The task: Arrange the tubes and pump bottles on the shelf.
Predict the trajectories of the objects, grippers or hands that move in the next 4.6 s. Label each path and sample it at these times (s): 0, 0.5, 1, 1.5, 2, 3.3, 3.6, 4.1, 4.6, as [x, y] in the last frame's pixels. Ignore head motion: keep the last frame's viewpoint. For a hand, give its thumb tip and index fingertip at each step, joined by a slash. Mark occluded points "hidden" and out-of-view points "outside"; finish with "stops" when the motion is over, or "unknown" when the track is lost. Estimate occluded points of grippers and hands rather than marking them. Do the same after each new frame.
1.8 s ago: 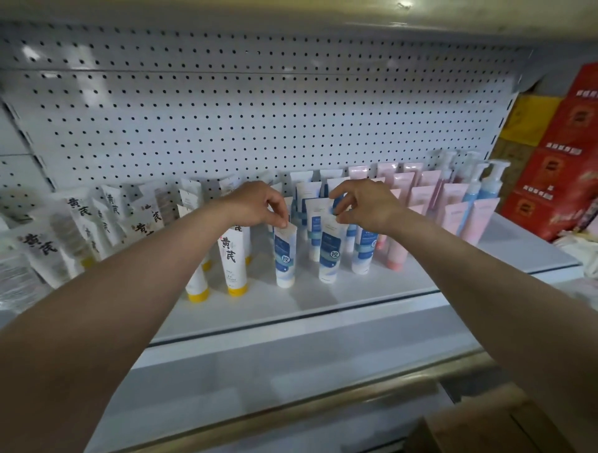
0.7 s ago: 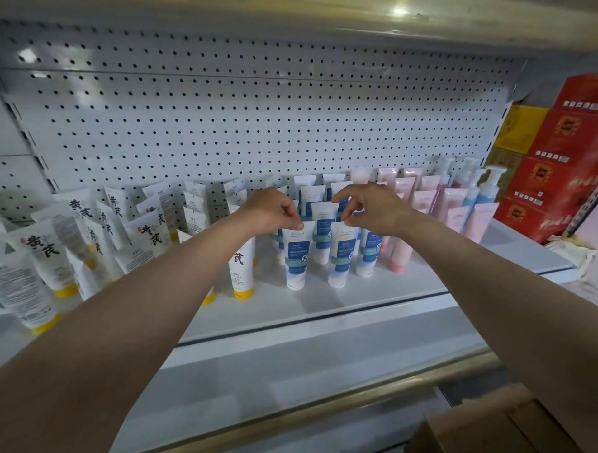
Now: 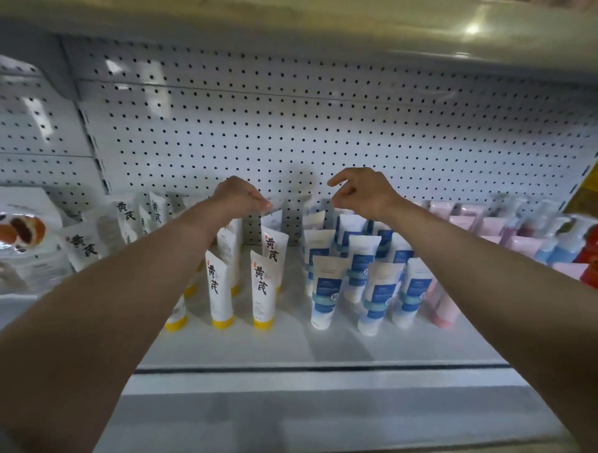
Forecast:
left hand: [272, 203]/[264, 204] [276, 217]/[267, 215] [273, 216]/[266, 208] [267, 209]/[269, 206] [272, 216]/[269, 212] [277, 210]/[270, 207] [270, 193]/[264, 192] [278, 198]/[269, 195] [270, 198]/[265, 191]
right hand: [336, 203]/[330, 186] [314, 213]/[308, 196] [310, 216]/[305, 198] [312, 217]/[307, 198] [311, 217]/[307, 200] [316, 199]/[312, 184] [313, 199]/[311, 183] [295, 196]/[307, 184] [305, 203]/[301, 185]

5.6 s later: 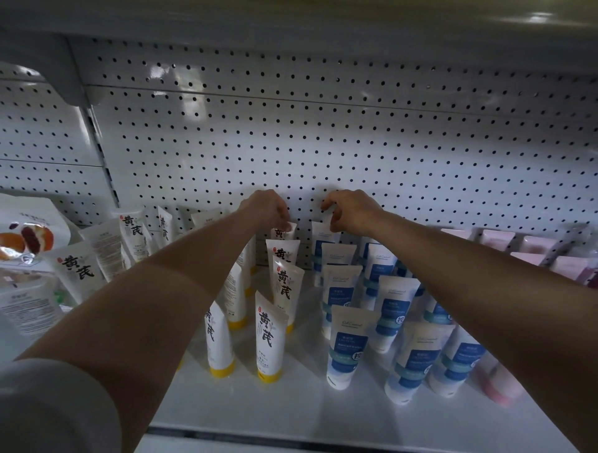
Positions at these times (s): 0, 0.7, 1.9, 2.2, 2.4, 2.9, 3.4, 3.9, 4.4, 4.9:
white tube with yellow cap: [287, 290] [287, 290] [287, 290] [287, 290] [287, 290] [281, 281] [283, 280] [282, 281] [271, 287] [262, 290]
white tube with yellow cap: [235, 294] [235, 294] [235, 294] [235, 294] [235, 294] [223, 278] [222, 277] [214, 280] [215, 283] [211, 289]
left hand: [292, 230]/[286, 223] [290, 227]/[289, 221] [267, 220]/[264, 213] [250, 232]/[250, 227] [242, 247]/[242, 241] [244, 256]/[239, 251] [247, 256]/[237, 256] [239, 268]/[238, 256] [234, 272]/[225, 256] [222, 269]/[229, 259]
right hand: [334, 230]/[324, 209] [335, 228]/[324, 208] [329, 213]/[333, 196] [304, 231]/[311, 212] [288, 258]/[293, 236] [282, 271]/[286, 245] [297, 270]/[285, 241] [291, 269]/[283, 242] [263, 276]/[270, 250] [268, 307]/[272, 270]

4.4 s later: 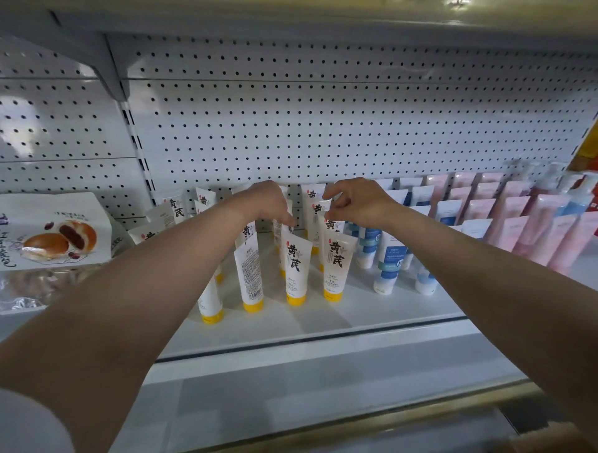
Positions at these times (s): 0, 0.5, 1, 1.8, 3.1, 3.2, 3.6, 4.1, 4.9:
left hand: [298, 221]/[280, 214] [287, 221]/[287, 214] [288, 224]/[288, 217] [275, 213]/[267, 208] [248, 246]/[259, 242] [248, 248]/[259, 244] [271, 231]/[252, 234] [254, 250]/[254, 238] [249, 249]/[255, 238]
right hand: [325, 218]/[324, 200] [338, 236]/[331, 213] [346, 238]/[331, 213] [310, 230]/[304, 205] [300, 242]/[286, 217] stops

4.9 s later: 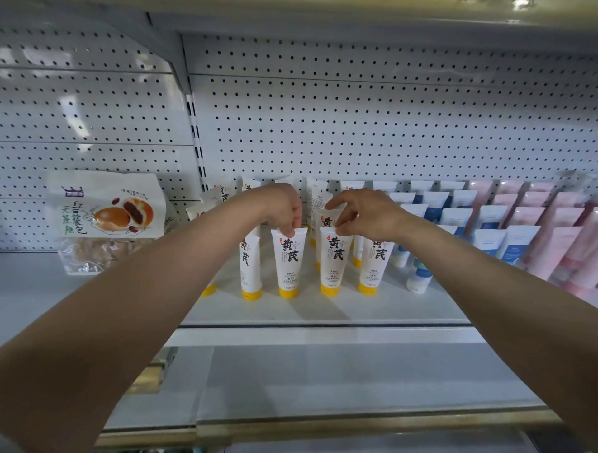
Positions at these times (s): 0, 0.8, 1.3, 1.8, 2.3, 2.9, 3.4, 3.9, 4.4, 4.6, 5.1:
left hand: [293, 234]/[298, 224] [306, 219]/[296, 216] [290, 172]/[280, 179] [295, 186]/[283, 188] [288, 191]/[283, 187] [291, 193]/[290, 189] [291, 192]/[290, 189] [292, 193]/[290, 189] [292, 193]/[290, 189] [286, 175]/[284, 174] [291, 172]/[281, 177]
right hand: [339, 231]/[329, 209] [334, 224]/[330, 202] [326, 182]/[329, 169] [316, 182]/[321, 171] [315, 188]/[322, 174] [324, 195]/[312, 173] [326, 196]/[309, 174] [316, 194]/[313, 174] [319, 195]/[312, 176] [319, 175]/[321, 161] [317, 177]/[323, 164]

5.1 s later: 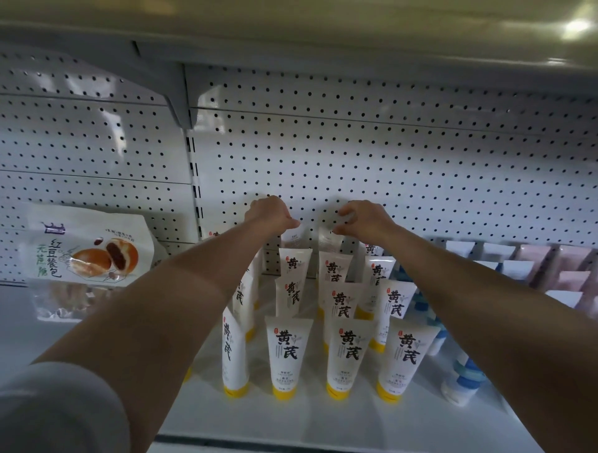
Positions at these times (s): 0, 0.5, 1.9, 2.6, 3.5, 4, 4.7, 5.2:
white tube with yellow cap: hidden hidden hidden hidden [219, 247] [219, 247] [215, 234] [211, 234]
left hand: [301, 221]/[289, 224] [292, 227]/[286, 229] [297, 231]/[294, 227] [299, 233]/[297, 230] [267, 203]/[264, 200] [212, 207]/[205, 206] [214, 233]/[215, 225] [214, 232]/[216, 227]
right hand: [331, 230]/[340, 213] [334, 232]/[337, 215] [330, 236]/[328, 213] [331, 236]/[330, 215] [314, 209]/[316, 192] [265, 224]/[265, 205] [257, 233]/[257, 214] [259, 231]/[252, 215]

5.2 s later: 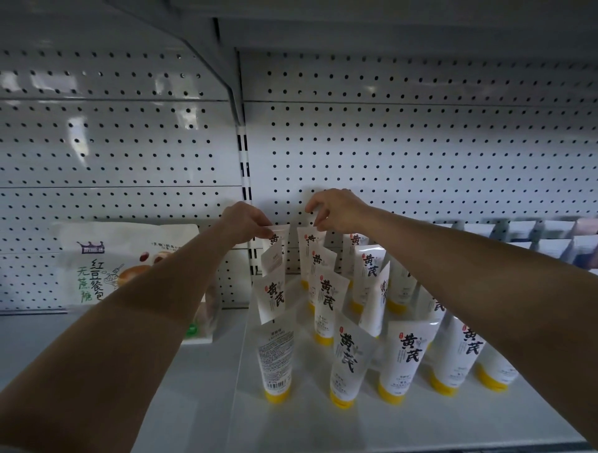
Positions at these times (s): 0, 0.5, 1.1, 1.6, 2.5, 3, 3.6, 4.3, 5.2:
left hand: [272, 235]/[272, 230] [267, 222]/[259, 218] [281, 243]/[269, 245] [280, 246]/[277, 237] [281, 245]/[282, 238] [275, 260]/[272, 251] [274, 257]/[269, 251] [273, 244]/[264, 238] [276, 287]/[271, 274]
right hand: [321, 230]/[309, 213] [320, 222]/[315, 204] [316, 248]/[314, 225] [323, 249]/[311, 227] [326, 250]/[315, 228] [328, 251]/[316, 229] [326, 250]/[316, 229] [326, 245]/[321, 225] [334, 276]/[319, 251]

